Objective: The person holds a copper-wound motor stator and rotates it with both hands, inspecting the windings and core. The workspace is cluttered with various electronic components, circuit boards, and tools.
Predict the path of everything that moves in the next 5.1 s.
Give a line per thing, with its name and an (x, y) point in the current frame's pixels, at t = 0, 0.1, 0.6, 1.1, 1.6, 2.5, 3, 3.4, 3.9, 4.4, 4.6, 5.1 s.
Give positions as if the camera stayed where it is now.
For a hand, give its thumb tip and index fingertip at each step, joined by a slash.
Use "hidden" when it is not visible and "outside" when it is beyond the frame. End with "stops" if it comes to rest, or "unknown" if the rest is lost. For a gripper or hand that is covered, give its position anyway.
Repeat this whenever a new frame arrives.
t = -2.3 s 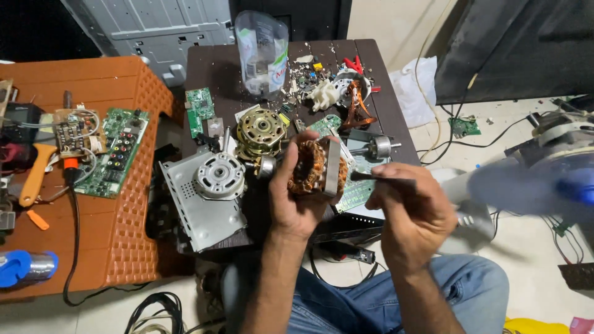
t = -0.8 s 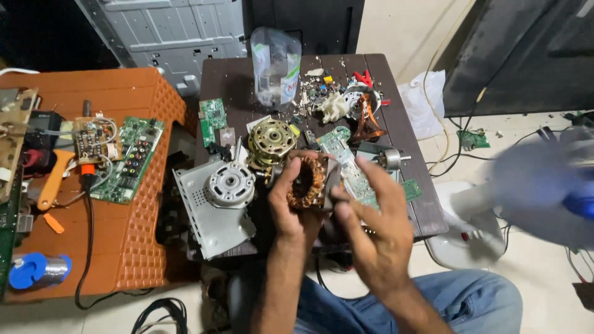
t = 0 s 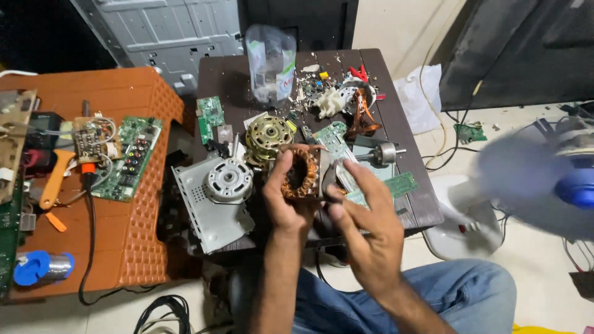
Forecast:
right hand: (331, 212)/(326, 192) (334, 204)/(329, 191) (327, 207)/(322, 184) (339, 171)/(332, 163) (335, 196)/(330, 182) (336, 194)/(329, 182) (331, 200)/(325, 188) (328, 194)/(324, 184) (325, 207)/(321, 198) (330, 173)/(323, 169) (331, 170)/(328, 159) (324, 204)/(320, 192)

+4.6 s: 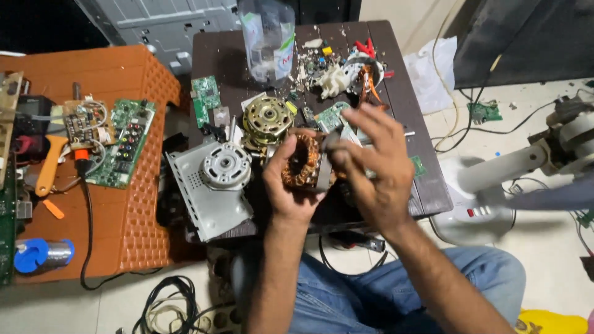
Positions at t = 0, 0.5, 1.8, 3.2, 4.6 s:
right hand: (333, 156)/(330, 143) (325, 192)/(321, 179) (338, 166)/(330, 145) (335, 171)/(328, 151) (323, 209)/(314, 191)

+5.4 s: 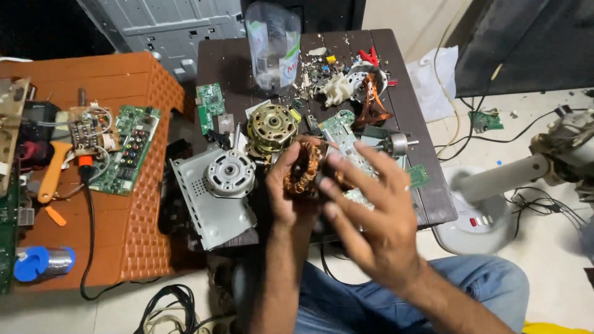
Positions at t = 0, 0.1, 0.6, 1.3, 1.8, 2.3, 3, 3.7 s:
left hand: (296, 151)/(313, 144) (294, 149)/(312, 141) (291, 148)/(309, 142) (293, 142)/(307, 135) (289, 140)/(305, 135) (291, 141)/(307, 135) stops
right hand: (328, 209)/(319, 188) (328, 200)/(321, 181) (323, 217)/(316, 195) (334, 172)/(327, 154) (321, 203)/(310, 182) (327, 191)/(317, 167) (333, 181)/(325, 167) (331, 185)/(321, 162)

